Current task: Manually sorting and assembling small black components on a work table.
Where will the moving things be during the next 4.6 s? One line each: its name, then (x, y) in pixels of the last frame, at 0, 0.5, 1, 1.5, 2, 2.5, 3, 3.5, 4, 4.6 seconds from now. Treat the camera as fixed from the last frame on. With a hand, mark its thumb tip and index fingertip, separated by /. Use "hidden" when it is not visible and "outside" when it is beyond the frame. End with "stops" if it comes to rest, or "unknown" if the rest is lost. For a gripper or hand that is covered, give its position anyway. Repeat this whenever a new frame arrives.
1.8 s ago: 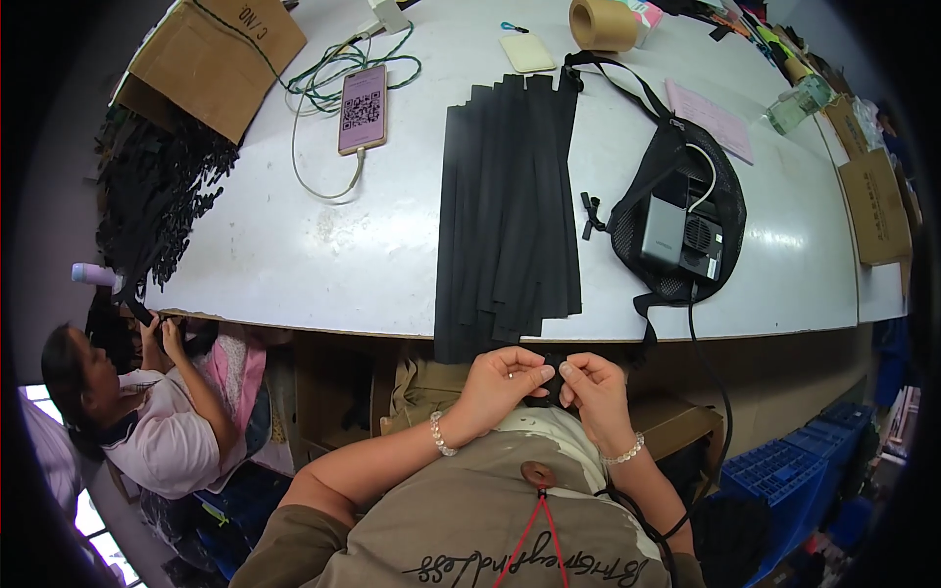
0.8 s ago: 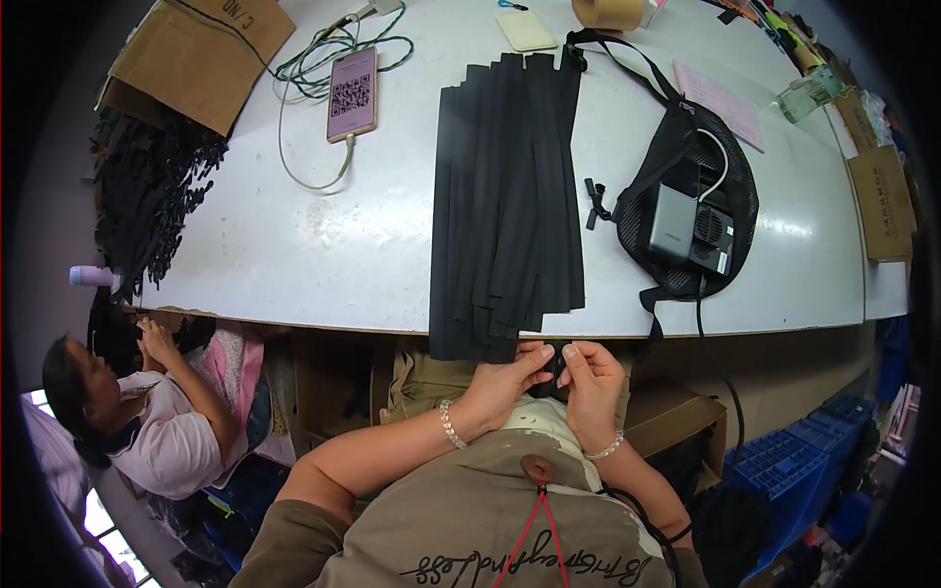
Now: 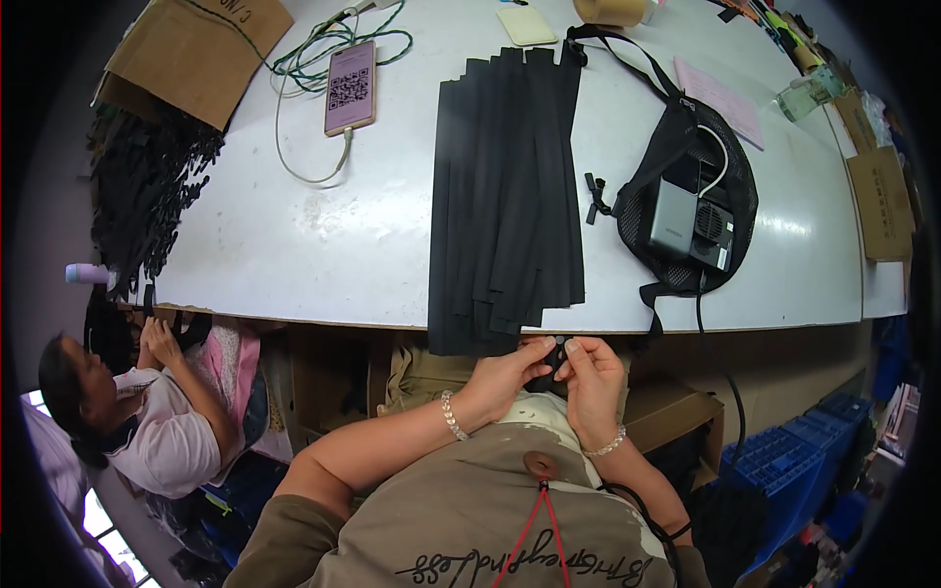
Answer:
black zipper tape with slider: (553, 366) (563, 373) (566, 376) (566, 373) (567, 379) (574, 375) (575, 311) (570, 299) (575, 318) (571, 333)
left hand: (544, 344)/(550, 340) (556, 365)/(556, 357) (556, 371)/(557, 361) (558, 369)/(559, 359) (562, 379)/(561, 367) (566, 377)/(566, 361) (576, 322)/(580, 320) (577, 312)/(579, 304) (562, 324)/(574, 307) (556, 332)/(572, 318)
right hand: (574, 344)/(571, 345) (581, 363)/(581, 356) (582, 371)/(582, 364) (579, 368)/(580, 360) (583, 372)/(581, 364) (581, 380)/(582, 357) (592, 320)/(590, 298) (589, 302)/(584, 285) (581, 324)/(585, 305) (578, 334)/(580, 317)

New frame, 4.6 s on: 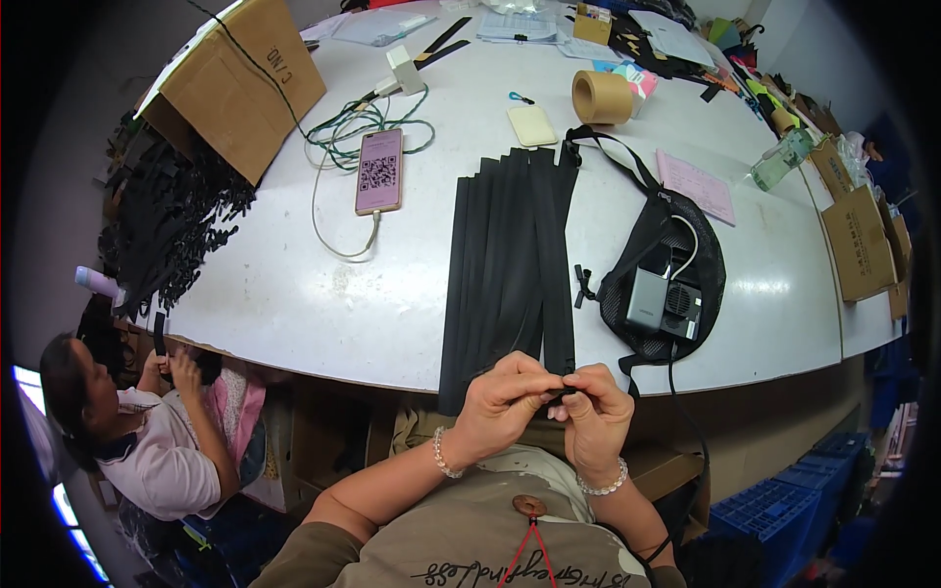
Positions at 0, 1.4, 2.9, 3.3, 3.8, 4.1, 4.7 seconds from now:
black zipper tape with slider: (560, 395) (553, 400) (554, 423) (551, 421) (549, 420) (548, 419) (547, 411)
left hand: (548, 395)/(561, 383) (549, 374)/(563, 357) (546, 383)/(560, 370) (546, 384)/(560, 374) (548, 390)/(558, 379) (547, 390)/(556, 381) (542, 389)/(557, 372)
right hand: (566, 396)/(568, 382) (566, 379)/(564, 380) (573, 384)/(576, 399) (562, 390)/(571, 405) (562, 391)/(570, 406) (562, 390)/(564, 404) (567, 392)/(566, 396)

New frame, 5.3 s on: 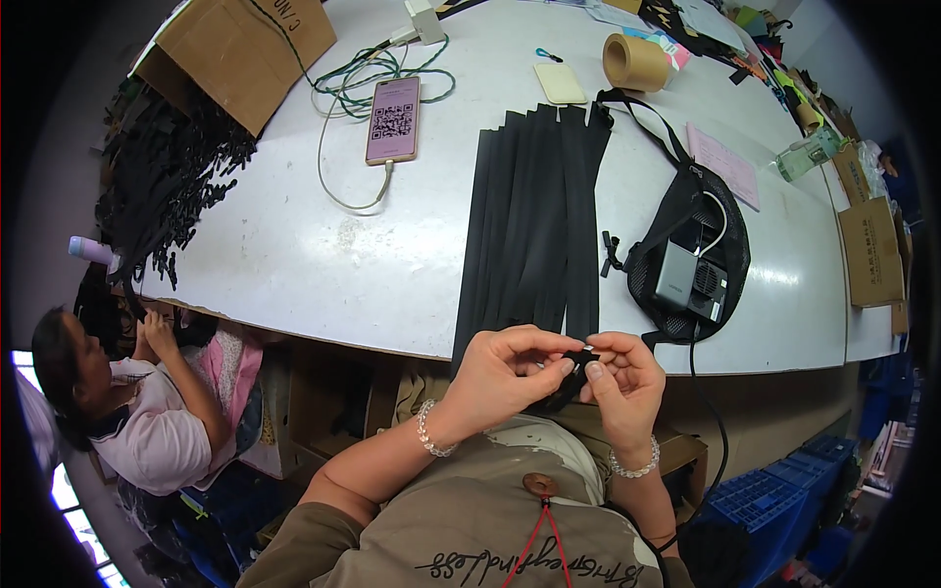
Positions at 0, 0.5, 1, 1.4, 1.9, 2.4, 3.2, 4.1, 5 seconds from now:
black zipper tape with slider: (570, 382) (569, 385) (566, 387) (564, 411) (558, 406) (558, 399) (558, 400) (575, 412) (579, 401)
left hand: (566, 368)/(578, 349) (569, 369)/(571, 357) (569, 365)/(570, 356) (557, 404)/(562, 393) (550, 398)/(553, 391) (551, 383)/(552, 382) (550, 380)/(551, 375) (565, 410)/(570, 404) (573, 410)/(576, 396)
right hand: (593, 362)/(593, 350) (587, 369)/(586, 352) (582, 373)/(584, 355) (578, 400)/(583, 391) (571, 395)/(570, 396) (574, 385)/(571, 387) (575, 382)/(573, 384) (588, 407)/(590, 401) (586, 405)/(594, 390)

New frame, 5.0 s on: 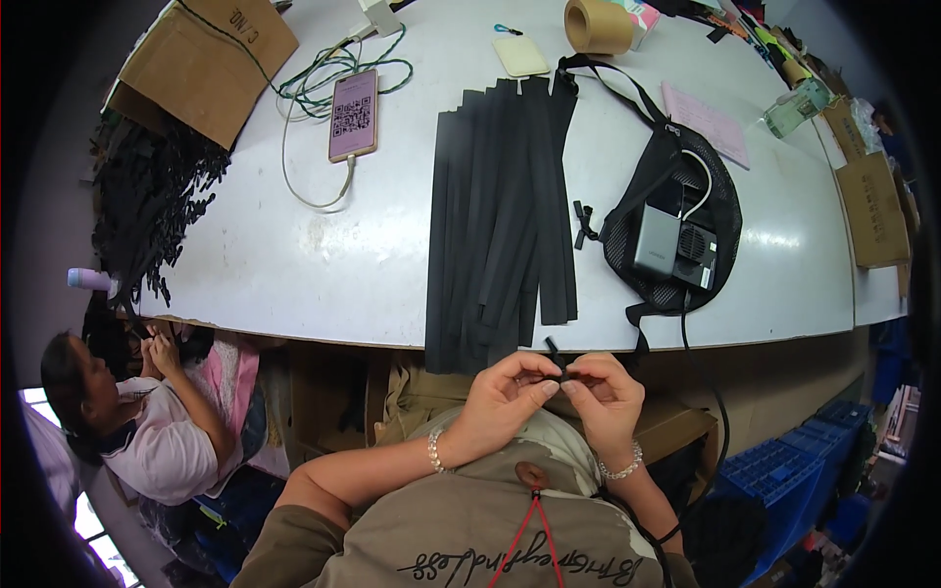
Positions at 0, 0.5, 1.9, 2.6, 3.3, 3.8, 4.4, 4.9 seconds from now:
black zipper tape with slider: (560, 382) (566, 379) (551, 350) (547, 354) (552, 367) (538, 361) (550, 358) (550, 364)
left hand: (553, 392)/(556, 378) (568, 388)/(578, 356) (548, 342)/(559, 324) (537, 357)/(540, 344) (546, 344)/(561, 334) (534, 327)/(547, 316) (545, 348)/(549, 327) (539, 361)/(544, 353)
right hand: (569, 386)/(575, 371) (575, 375)/(577, 373) (557, 348)/(561, 339) (558, 356)/(565, 346) (557, 350)/(559, 357) (552, 354)/(548, 349) (562, 349)/(560, 325) (565, 357)/(562, 342)

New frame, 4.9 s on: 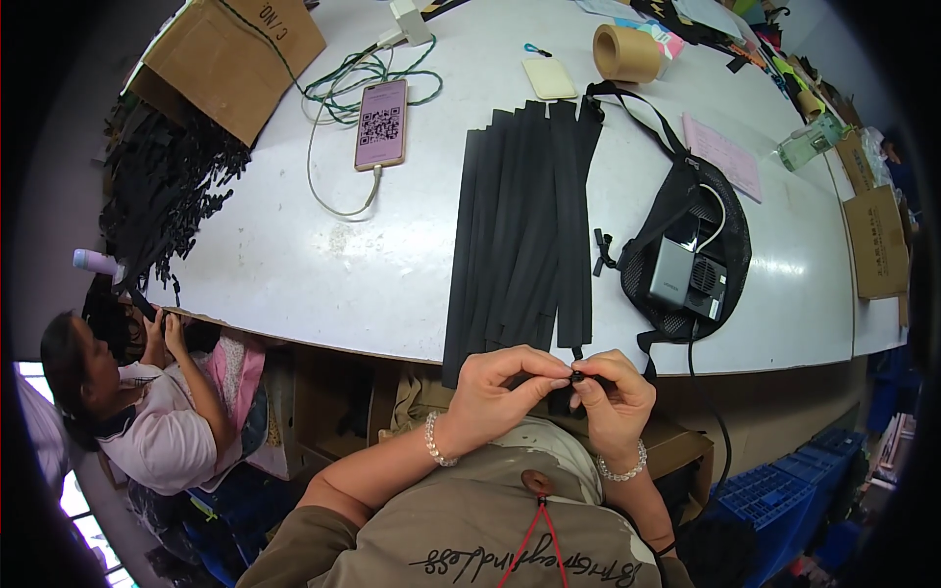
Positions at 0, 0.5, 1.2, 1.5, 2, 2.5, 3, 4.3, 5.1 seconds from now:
black zipper tape with slider: (566, 385) (559, 387) (540, 394) (543, 399) (546, 406) (553, 415) (553, 415) (549, 402) (553, 395)
left hand: (555, 382)/(560, 374) (560, 382)/(563, 377) (541, 347)/(549, 330) (537, 347)/(550, 334) (537, 348)/(550, 340) (547, 354)/(561, 346) (551, 360)/(564, 352) (548, 373)/(562, 367) (554, 388)/(561, 351)
right hand: (580, 380)/(578, 365) (580, 382)/(580, 368) (570, 397)/(563, 381) (578, 384)/(560, 380) (583, 374)/(554, 380) (580, 378)/(567, 401) (575, 382)/(570, 406) (571, 387)/(571, 396) (571, 388)/(568, 389)

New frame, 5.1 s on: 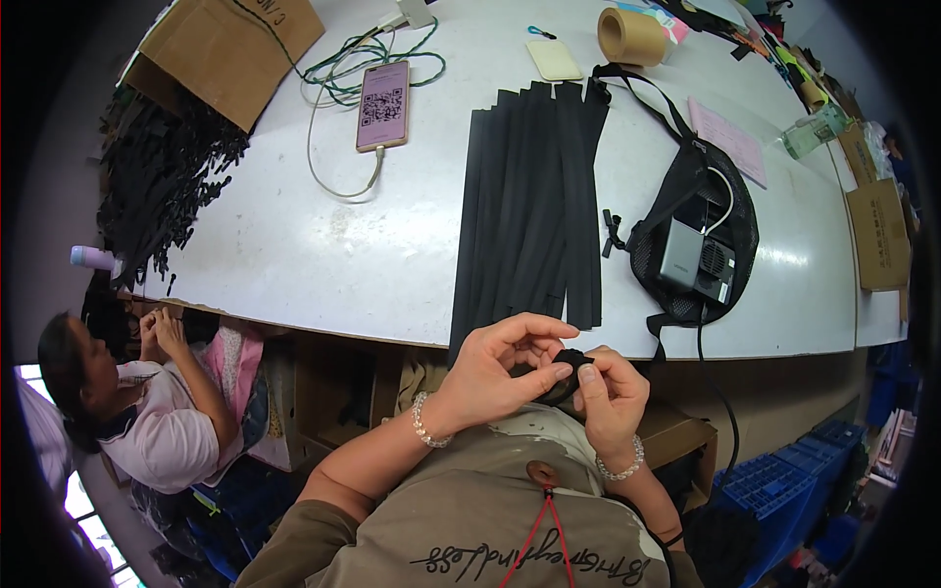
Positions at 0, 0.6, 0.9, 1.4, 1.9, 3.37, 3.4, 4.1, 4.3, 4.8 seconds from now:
black zipper tape with slider: (563, 379) (562, 373) (564, 374) (560, 376) (551, 387) (551, 405) (551, 405) (557, 388) (559, 388) (559, 396)
left hand: (564, 371)/(571, 334) (557, 373)/(561, 341) (555, 373)/(566, 340) (551, 374)/(566, 345) (558, 358)/(566, 345) (556, 367)/(564, 367) (557, 367)/(565, 366) (556, 382)/(565, 348) (558, 379)/(567, 350) (558, 388)/(568, 370)

